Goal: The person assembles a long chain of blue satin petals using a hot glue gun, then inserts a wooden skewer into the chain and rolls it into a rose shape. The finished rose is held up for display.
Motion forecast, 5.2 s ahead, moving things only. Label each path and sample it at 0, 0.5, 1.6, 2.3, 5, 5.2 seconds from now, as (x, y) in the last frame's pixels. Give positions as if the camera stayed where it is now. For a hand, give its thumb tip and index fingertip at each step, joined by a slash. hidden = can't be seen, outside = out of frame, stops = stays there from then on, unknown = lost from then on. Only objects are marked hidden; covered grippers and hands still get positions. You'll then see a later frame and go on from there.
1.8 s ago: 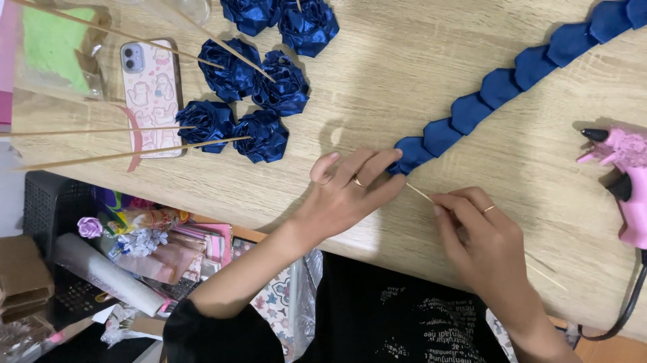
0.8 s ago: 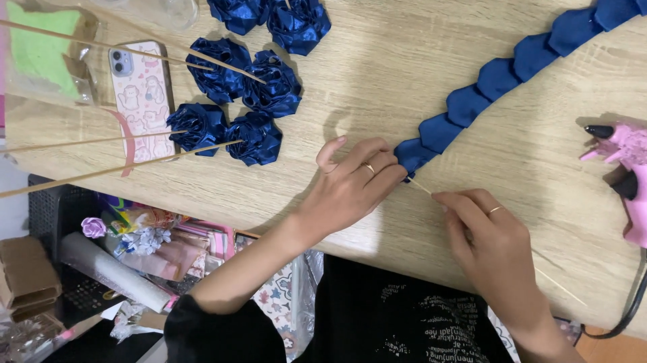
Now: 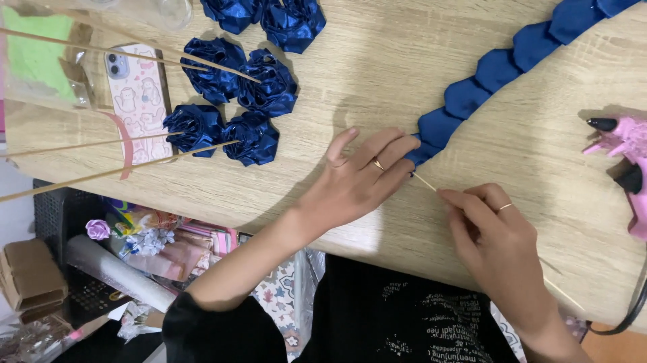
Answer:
blue satin petal chain: (498, 71) (502, 66) (521, 58) (535, 46) (594, 36) (580, 15)
wooden skewer: (485, 230) (492, 233) (505, 222) (514, 218) (646, 327) (554, 236)
left hand: (410, 164)/(403, 168) (413, 159)/(406, 166) (414, 145)/(406, 164) (402, 141)/(418, 160) (430, 180)/(427, 183) (432, 172)/(430, 181)
right hand: (452, 206)/(442, 194) (459, 204)/(449, 192) (465, 198)/(461, 189) (475, 186)/(471, 182) outside (554, 228)/(557, 216)

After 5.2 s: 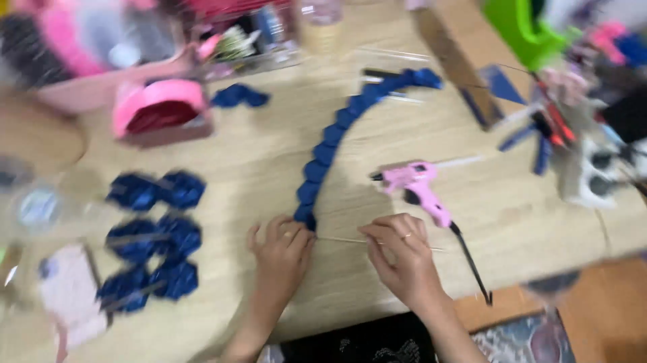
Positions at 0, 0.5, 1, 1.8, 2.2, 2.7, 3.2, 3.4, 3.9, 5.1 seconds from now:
blue satin petal chain: (335, 133) (331, 140) (341, 141) (358, 151) (361, 143) (334, 166) (317, 168) (308, 169) (294, 184) (294, 185)
wooden skewer: (369, 242) (351, 252) (351, 261) (365, 258) (357, 258) (338, 288) (322, 285) (310, 291) (299, 306) (297, 306)
pink hot glue gun: (414, 183) (414, 183) (414, 183) (414, 183) (414, 183) (413, 179) (415, 190) (393, 204) (336, 243) (352, 226)
left hand: (310, 236)/(310, 242) (281, 248)/(284, 247) (282, 246)/(283, 246) (295, 244)/(295, 247) (294, 242)/(292, 246) (267, 271)/(268, 273) (260, 271)/(259, 271) (253, 272)/(252, 271) (249, 276)/(247, 273) (249, 276)/(242, 260)
right hand: (369, 238)/(362, 230) (420, 191)/(431, 182) (429, 73)/(422, 69) (477, 169)/(471, 146) (500, 230)/(497, 213) (413, 213)/(429, 194) (412, 224)/(414, 222) (393, 237)/(384, 233) (341, 268)/(323, 259) (353, 252)/(354, 252)

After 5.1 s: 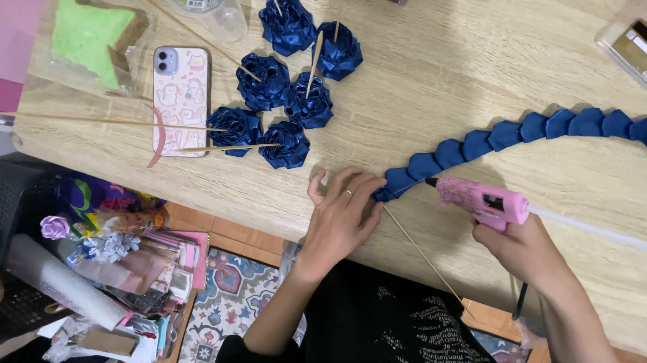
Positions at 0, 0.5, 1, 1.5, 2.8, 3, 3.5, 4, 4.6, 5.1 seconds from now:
blue satin petal chain: (505, 135) (509, 134) (511, 133) (519, 132) (527, 131) stops
wooden skewer: (428, 260) (429, 260) (430, 257) (433, 259) (440, 260) (440, 260) (442, 259) stops
pink hot glue gun: (487, 203) (505, 194) (511, 189) (544, 186) (597, 171) (605, 170) (641, 170) outside outside outside
right hand: (480, 231)/(485, 232) (493, 224)/(496, 217) (500, 218)/(485, 185) (523, 219)/(526, 212) (564, 203)/(582, 210) (571, 200)/(572, 207) (598, 200)/(606, 204) (608, 194)/(611, 195) (635, 201)/outside outside

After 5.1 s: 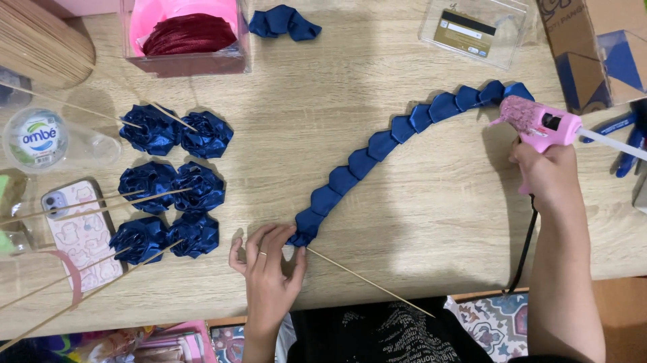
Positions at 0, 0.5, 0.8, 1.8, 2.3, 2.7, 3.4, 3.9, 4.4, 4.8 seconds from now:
blue satin petal chain: (389, 138) (391, 136) (390, 137) (390, 136) (390, 137) (390, 138) (385, 151) (386, 154) (377, 161) (372, 167)
wooden skewer: (369, 281) (369, 282) (369, 281) (369, 281) (369, 283) (368, 283) (369, 291) (359, 286) (356, 285) (358, 280)
pink hot glue gun: (540, 123) (545, 121) (558, 123) (579, 134) (577, 134) (574, 147) (531, 186) stops
right hand: (518, 153)/(527, 154) (523, 153)/(531, 150) (533, 152)/(550, 151) (553, 162)/(567, 160) (555, 163)/(566, 163) (546, 176)/(546, 165) (537, 209)/(549, 200) (377, 306)/(377, 290) (388, 306)/(388, 294) (402, 297)/(398, 292)

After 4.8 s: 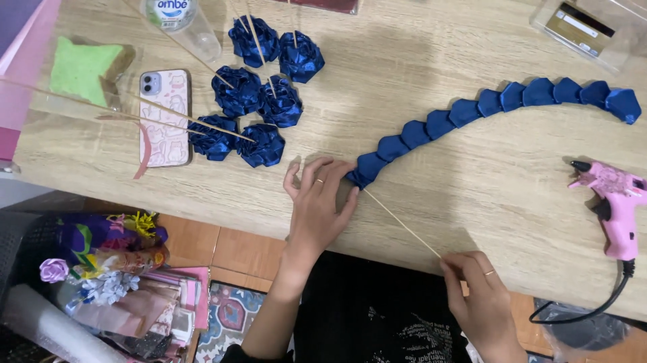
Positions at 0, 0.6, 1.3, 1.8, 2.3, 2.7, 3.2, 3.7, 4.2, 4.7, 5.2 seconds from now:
blue satin petal chain: (468, 111) (484, 102) (513, 94) (532, 91) (536, 90) (499, 99) (473, 105) (482, 105) (492, 107) (504, 111) (513, 111)
wooden skewer: (409, 231) (451, 207) (465, 196) (496, 193) (500, 190) (469, 193) (461, 198) (477, 186) (492, 184) (510, 198) (519, 196)
left hand: (356, 186)/(353, 167) (357, 187)/(354, 165) (393, 176)/(391, 134) (419, 165)/(441, 123) (454, 138)/(461, 98) (422, 146)/(424, 104) (408, 168)/(403, 119) (408, 156)/(414, 112) (426, 142)/(450, 108) (449, 146)/(475, 113) (449, 151)/(487, 112)
right hand: (446, 266)/(444, 260) (492, 240)/(489, 235) (501, 236)/(498, 221) (534, 238)/(528, 223) (527, 229)/(526, 221) (501, 229)/(497, 220) (492, 231)/(488, 221) (510, 221)/(506, 210) (525, 221)/(518, 213) (543, 237)/(539, 227) (554, 235)/(546, 227)

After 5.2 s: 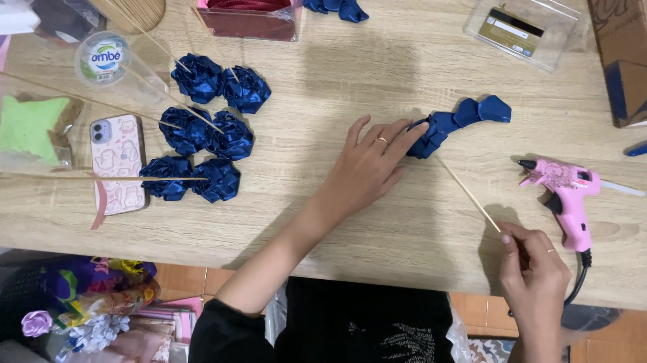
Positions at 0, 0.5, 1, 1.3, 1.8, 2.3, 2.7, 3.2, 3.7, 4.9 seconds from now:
blue satin petal chain: (452, 121) (460, 116) (449, 122) (445, 124) (451, 125) (462, 125) (442, 133) (453, 129) (451, 129) (546, 7)
wooden skewer: (474, 201) (486, 189) (483, 200) (481, 196) (485, 193) (493, 192) (474, 198) (484, 197) (485, 197) hidden
left hand: (400, 166)/(424, 127) (419, 156)/(447, 122) (418, 151)/(439, 109) (415, 156)/(431, 109) (418, 153)/(438, 110) (424, 157)/(445, 111) (429, 155)/(443, 113) (422, 160)/(439, 114) (420, 152)/(424, 108) unknown
right hand: (509, 236)/(502, 229) (525, 230)/(517, 223) (504, 227)/(508, 222) (508, 226)/(511, 225) (512, 229)/(515, 225) (520, 233)/(521, 233) (501, 236)/(501, 233) (510, 238)/(507, 237) (509, 238)/(504, 232) outside

